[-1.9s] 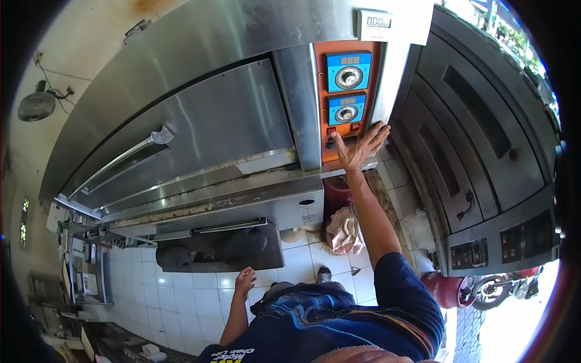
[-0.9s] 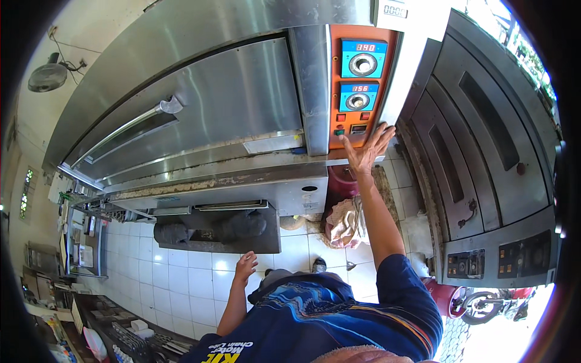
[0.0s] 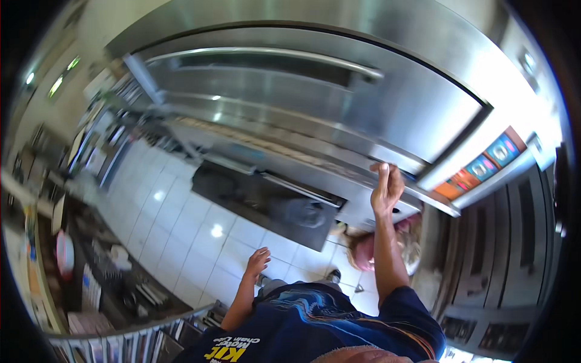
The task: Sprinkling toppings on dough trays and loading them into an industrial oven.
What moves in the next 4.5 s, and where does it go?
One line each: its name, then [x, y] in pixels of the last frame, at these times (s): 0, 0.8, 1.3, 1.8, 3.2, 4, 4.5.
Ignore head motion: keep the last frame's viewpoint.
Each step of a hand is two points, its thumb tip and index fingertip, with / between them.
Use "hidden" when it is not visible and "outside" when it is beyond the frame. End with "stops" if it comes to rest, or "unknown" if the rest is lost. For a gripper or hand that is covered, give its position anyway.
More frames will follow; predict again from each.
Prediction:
stainless steel oven door: [295, 91] [222, 78] [132, 101] stops
baking tray of dough rolls: hidden [71, 140] [71, 140] [71, 140] [68, 138] [74, 121] [70, 135]
left hand: [267, 253]/[267, 249] [153, 226]/[157, 223] [128, 220]/[132, 222] [96, 203]/[100, 205] [66, 164]/[68, 163] [74, 146]/[79, 141] [83, 140]/[87, 136]
right hand: [385, 164]/[391, 153] [317, 80]/[328, 78] [273, 177]/[274, 169] [135, 155]/[136, 156] [80, 143]/[84, 145] [74, 158]/[78, 160] [65, 184]/[71, 188]

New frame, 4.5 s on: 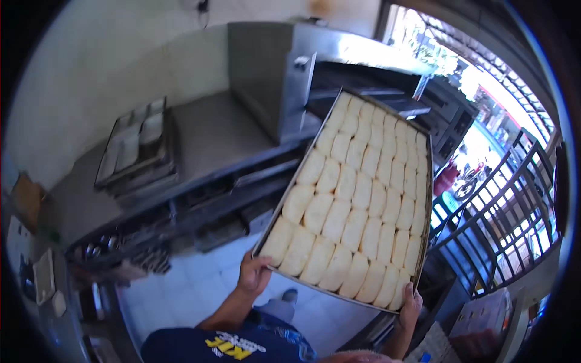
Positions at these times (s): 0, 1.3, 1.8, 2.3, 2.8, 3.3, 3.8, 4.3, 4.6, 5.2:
baking tray of dough rolls: [356, 195] [322, 94] [290, 65] hidden hidden hidden hidden hidden hidden hidden
baking tray of dough rolls: hidden hidden hidden hidden hidden outside [118, 359] [123, 352] [143, 310] [243, 345]
left hand: [268, 252]/[273, 227] [255, 188]/[252, 187] [257, 314]/[267, 311] [262, 304]/[267, 306] [182, 332]/[180, 332] outside outside [151, 321]/[164, 324] [180, 265]/[193, 273] [235, 272]/[247, 274]
right hand: [411, 281]/[403, 279] [366, 134]/[355, 130] [329, 79]/[323, 77] [277, 88]/[272, 87] [137, 245]/[136, 245] [96, 310]/[101, 307] [101, 313]/[109, 306] [95, 287]/[98, 284] [113, 247]/[118, 247] [171, 326]/[173, 327]

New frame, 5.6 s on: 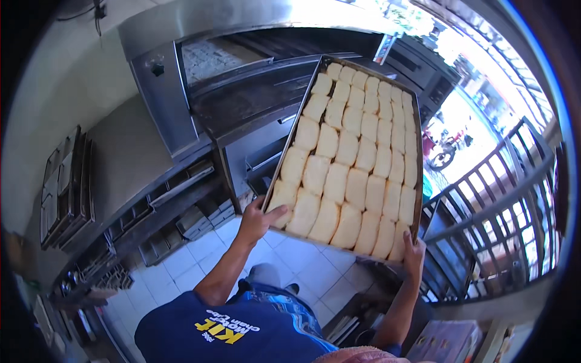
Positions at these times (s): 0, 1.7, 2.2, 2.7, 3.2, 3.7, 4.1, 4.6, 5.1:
baking tray of dough rolls: [354, 156] [260, 59] hidden hidden hidden hidden hidden hidden hidden
baking tray of dough rolls: [505, 239] [505, 239] [505, 239] [505, 239] [505, 239] [505, 239] outside outside outside
left hand: [283, 209]/[277, 201] [292, 326]/[305, 323] [258, 270]/[259, 272] [173, 277]/[165, 252] [178, 338]/[174, 344] outside [235, 358]/[234, 352] [247, 343]/[248, 339] [213, 351]/[225, 357]
right hand: [407, 233]/[403, 241] [310, 76]/[302, 74] [291, 53]/[288, 48] [205, 273]/[180, 278] [153, 341]/[171, 358] [142, 325]/[135, 330] outside outside outside

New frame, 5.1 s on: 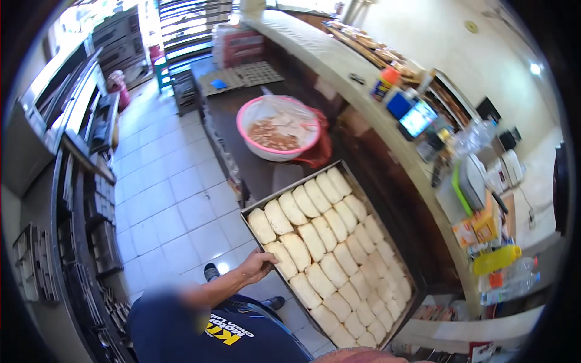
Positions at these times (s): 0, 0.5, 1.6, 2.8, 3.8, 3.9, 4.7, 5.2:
stainless steel oven door: [73, 93] [73, 93] [73, 93] [73, 93] [73, 93] [73, 93] [98, 100] [96, 119]
baking tray of dough rolls: [334, 259] [252, 181] [141, 82] [121, 92] [93, 111] [85, 118] [48, 151] [45, 177]
left hand: [276, 256]/[284, 244] [194, 221]/[198, 197] [138, 220]/[141, 216] [136, 169]/[139, 167] [116, 193]/[108, 187] [119, 199]/[111, 191] [136, 204]/[124, 188] [154, 249]/[122, 222]
right hand: [394, 334]/[387, 334] [399, 247]/[380, 238] [218, 80]/[212, 81] [190, 93]/[185, 96] [133, 100]/[128, 100] [125, 105]/[120, 107] [61, 145]/[61, 145] [116, 104]/[113, 105]

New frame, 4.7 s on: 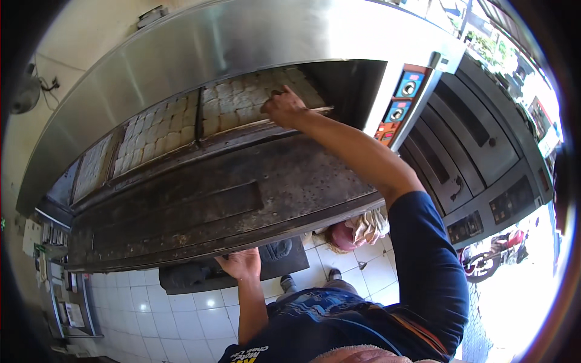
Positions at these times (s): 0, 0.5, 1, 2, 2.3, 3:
stainless steel oven door: [213, 204] [202, 207] [186, 151] [187, 141] stops
baking tray of dough rolls: [254, 98] [219, 112] hidden hidden hidden hidden
small black-handled screwdriver: hidden hidden [290, 167] [342, 169] [334, 168] [326, 169]
left hand: [213, 250]/[224, 236] [144, 277]/[159, 249] [87, 194]/[107, 165] [233, 301]/[234, 302] [248, 319]/[247, 316] [252, 316]/[250, 313]
right hand: [274, 114]/[276, 113] [369, 174]/[367, 168] [289, 184]/[286, 170] [338, 171]/[343, 164] [330, 172]/[335, 164] [325, 174]/[326, 165]

